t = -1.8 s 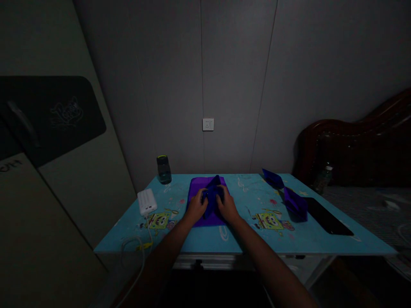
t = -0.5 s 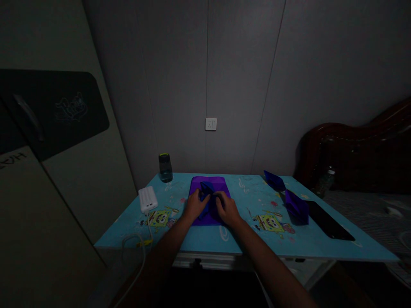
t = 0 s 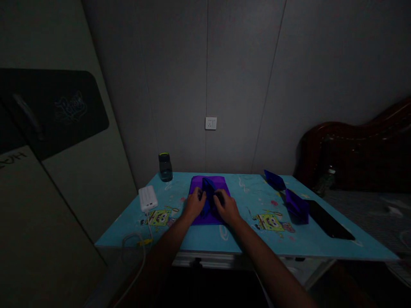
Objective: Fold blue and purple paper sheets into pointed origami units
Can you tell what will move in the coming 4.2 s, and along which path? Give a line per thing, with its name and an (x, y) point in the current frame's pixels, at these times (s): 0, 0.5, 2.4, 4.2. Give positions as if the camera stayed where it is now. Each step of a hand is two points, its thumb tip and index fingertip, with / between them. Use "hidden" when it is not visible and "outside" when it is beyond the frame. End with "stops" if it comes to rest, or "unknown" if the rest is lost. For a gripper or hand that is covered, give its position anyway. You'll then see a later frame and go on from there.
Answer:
blue origami paper: (209, 195) (213, 193) (214, 189) (217, 174)
right hand: (215, 197)/(213, 193) (219, 194)/(222, 186) (234, 187)/(231, 189) unknown

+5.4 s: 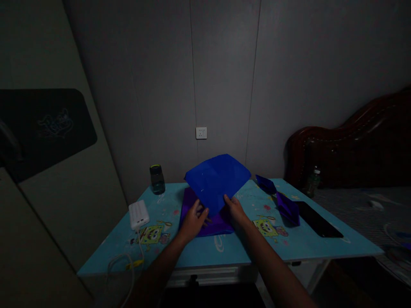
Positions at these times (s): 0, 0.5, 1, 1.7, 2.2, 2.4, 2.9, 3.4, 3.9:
blue origami paper: hidden (208, 187) (210, 189) (201, 215) (205, 203) (206, 208) stops
left hand: (208, 207)/(205, 199) (182, 200)/(184, 208) (174, 193)/(186, 203) (172, 184)/(174, 187) (183, 188)/(181, 182) (199, 199)/(200, 196) (208, 213)/(207, 205) (190, 201)/(187, 200) (191, 199)/(188, 194)

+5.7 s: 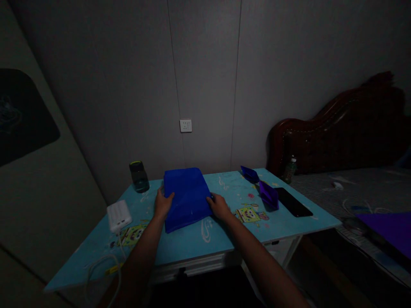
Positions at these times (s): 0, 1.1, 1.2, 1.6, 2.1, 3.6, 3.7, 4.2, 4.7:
blue origami paper: (187, 198) (173, 196) stops
purple origami paper: (268, 195) (266, 192) (263, 191) (249, 184) (189, 192) (193, 199) (193, 199) (191, 202) (193, 197)
left hand: (174, 191)/(166, 185) (172, 197)/(172, 194) (171, 197)/(171, 194) (183, 192)/(184, 187) (184, 191)/(186, 189) (191, 202)/(190, 194) (192, 202)/(191, 194) (193, 201)/(189, 195) (186, 196)/(186, 191)
right hand: (207, 198)/(205, 194) (272, 197)/(271, 200) unknown

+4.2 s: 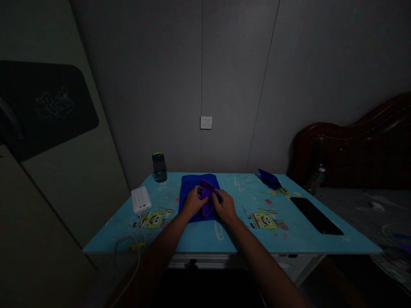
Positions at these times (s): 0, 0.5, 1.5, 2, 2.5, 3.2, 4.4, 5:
purple origami paper: (207, 198) (209, 193) (212, 192) (207, 188) (215, 188) (219, 176) (225, 184) (212, 212)
left hand: (208, 197)/(204, 190) (202, 191)/(202, 187) (200, 189)/(201, 187) (192, 182)/(193, 179) (188, 181)/(188, 178) (190, 182)/(189, 179) (202, 188)/(207, 188) (189, 181)/(192, 179)
right hand: (213, 194)/(211, 190) (219, 190)/(215, 186) (230, 187)/(224, 184) (224, 189)/(220, 192) unknown

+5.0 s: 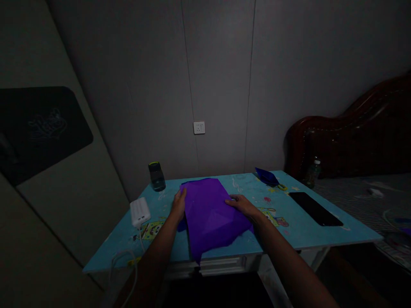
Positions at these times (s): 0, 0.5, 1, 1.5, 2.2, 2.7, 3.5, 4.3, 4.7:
purple origami paper: (212, 216) (207, 196) (207, 200) (200, 201) (190, 196) stops
blue origami paper: (267, 177) (267, 177) (267, 177) (267, 177) (267, 177) (263, 176) hidden (207, 196) (212, 197)
left hand: (186, 187)/(190, 184) (180, 187)/(176, 183) (195, 208)/(192, 196) (188, 217)/(189, 208) (205, 206)/(201, 198) (204, 206)/(203, 198) (203, 205)/(203, 197) (201, 199)/(204, 193) (207, 204)/(209, 196)
right hand: (225, 201)/(223, 201) (228, 194)/(227, 199) (225, 195)/(226, 189) (219, 205)/(217, 193) (215, 214)/(212, 207) (264, 185)/(266, 180) unknown

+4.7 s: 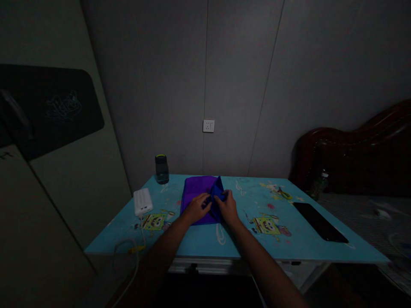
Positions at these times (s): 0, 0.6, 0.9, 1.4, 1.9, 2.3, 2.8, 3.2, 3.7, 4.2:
blue origami paper: (216, 197) (214, 195) (209, 197) (205, 197) (209, 196) (214, 199) (212, 196) (210, 192) (212, 193) (212, 186)
left hand: (210, 204)/(212, 196) (206, 200)/(212, 189) (205, 197)/(206, 190) (205, 197)/(202, 196) (200, 195)/(203, 187) (204, 199)/(208, 192) (201, 195)/(203, 190) (196, 190)/(196, 186) (186, 184)/(187, 181) (185, 187)/(186, 184)
right hand: (217, 196)/(221, 194) (214, 196)/(216, 192) (217, 196)/(215, 192) (212, 200)/(211, 198) (222, 192)/(219, 191) (218, 195)/(224, 193) (225, 192)/(223, 192) (226, 191)/(222, 194) (240, 186)/(234, 190) (247, 188)/(239, 194)

